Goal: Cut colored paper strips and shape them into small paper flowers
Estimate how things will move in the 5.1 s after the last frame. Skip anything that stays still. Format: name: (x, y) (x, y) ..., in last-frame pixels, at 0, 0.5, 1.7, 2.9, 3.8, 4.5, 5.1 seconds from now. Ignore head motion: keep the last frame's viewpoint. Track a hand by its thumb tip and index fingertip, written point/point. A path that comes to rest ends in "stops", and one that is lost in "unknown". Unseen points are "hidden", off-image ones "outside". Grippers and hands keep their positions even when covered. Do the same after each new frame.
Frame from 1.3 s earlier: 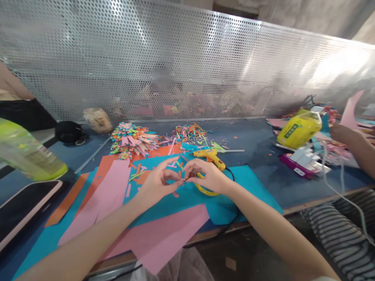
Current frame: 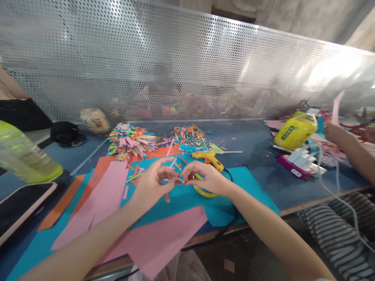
small orange and pink paper flower: (181, 182) (182, 179) (183, 178) (187, 185) (184, 188) (181, 175) (178, 173)
left hand: (180, 180)/(175, 160) (181, 179)/(177, 160) (178, 183)/(181, 161) (173, 193)/(184, 193) (184, 181)/(177, 161) (180, 174)/(180, 172) (178, 173)/(176, 174)
right hand: (186, 182)/(184, 176) (188, 181)/(187, 171) (187, 181)/(186, 172) (184, 179)/(188, 183) (185, 187)/(189, 184) (206, 166)/(220, 162) (204, 159)/(213, 157)

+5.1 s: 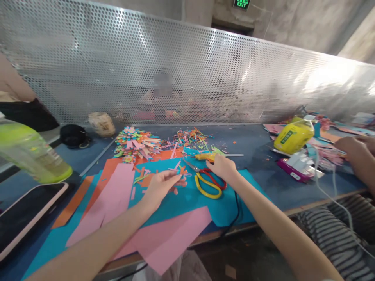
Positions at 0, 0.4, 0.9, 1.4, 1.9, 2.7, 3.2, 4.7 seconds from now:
yellow hot glue gun: (210, 158) (204, 156) (202, 157) (201, 158) (202, 157) (200, 158) (217, 158) (217, 160)
small orange and pink paper flower: (184, 175) (180, 172) (178, 172) (178, 172) (178, 170) (178, 171) (183, 171) (191, 171)
left hand: (184, 174)/(181, 175) (181, 170)/(173, 179) (179, 170)/(171, 178) (179, 170)/(171, 178) (179, 168)/(170, 177) (178, 171)/(170, 178) (184, 172)/(181, 174) (180, 171)/(178, 160)
right hand: (207, 161)/(215, 160) (209, 166)/(214, 154) (207, 167)/(212, 156) (207, 167)/(210, 155) (208, 167)/(210, 155) (210, 167)/(207, 155) (215, 161)/(224, 159) (193, 174)/(196, 174)

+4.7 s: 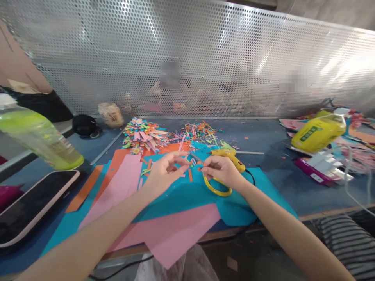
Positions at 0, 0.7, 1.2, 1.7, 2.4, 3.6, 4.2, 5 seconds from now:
scissors with yellow and red handles: (212, 181) (212, 181) (212, 181) (212, 181) (212, 181) (212, 181) (212, 181) (210, 169)
small orange and pink paper flower: (200, 167) (198, 174) (198, 175) (198, 175) (199, 175) (198, 191) stops
left hand: (188, 166)/(186, 155) (190, 172)/(192, 160) (191, 172)/(192, 161) (191, 173)/(192, 163) (188, 170)/(189, 160) (159, 188)/(169, 181) (166, 177)/(171, 172) (176, 179)/(183, 169)
right hand: (202, 170)/(205, 170) (200, 177)/(204, 175) (200, 178)/(203, 177) (200, 178)/(204, 177) (201, 177)/(204, 175) (203, 185)/(198, 187) (202, 176)/(195, 175) (207, 168)/(206, 165)

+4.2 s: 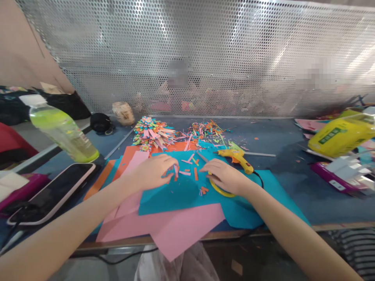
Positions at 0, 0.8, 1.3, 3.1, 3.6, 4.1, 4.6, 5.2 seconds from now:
scissors with yellow and red handles: (212, 173) (216, 171) (218, 171) (225, 155) (219, 159) (218, 165) (223, 160) (226, 157)
short pink paper strip: hidden hidden (186, 162) (183, 162) (177, 153) (183, 138) (201, 137) (204, 136)
left hand: (172, 174)/(177, 170) (182, 177)/(189, 168) (181, 173)/(188, 169) (170, 180)/(182, 160) (177, 158)/(178, 157) (180, 144)/(180, 139) (198, 140)/(196, 134) (201, 140)/(199, 134)
right hand: (207, 176)/(200, 174) (212, 168)/(212, 165) (217, 177)/(223, 171) (222, 156)/(227, 151) (215, 164)/(220, 156) (213, 171)/(217, 158) (218, 164)/(223, 153) (220, 159)/(226, 151)

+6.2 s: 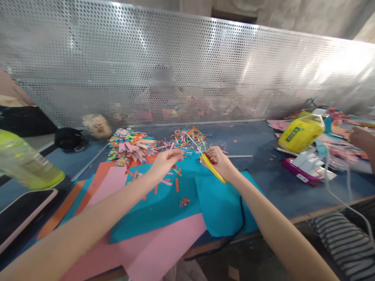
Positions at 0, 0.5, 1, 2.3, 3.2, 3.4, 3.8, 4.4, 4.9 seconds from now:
scissors with yellow and red handles: (206, 159) (199, 165) (195, 177) (192, 186) stops
short pink paper strip: (182, 152) (172, 170) (164, 170) (163, 168) stops
left hand: (184, 155)/(184, 152) (170, 167)/(171, 168) (163, 170)/(161, 166) (162, 168)/(162, 170) (158, 166)/(157, 166) stops
right hand: (200, 161)/(207, 154) (193, 170)/(197, 164) (190, 187)/(190, 174) (185, 195)/(186, 179) (186, 197)/(189, 186) (186, 197)/(189, 187) (186, 197)/(189, 187) (187, 197)/(190, 187) (187, 196)/(192, 186)

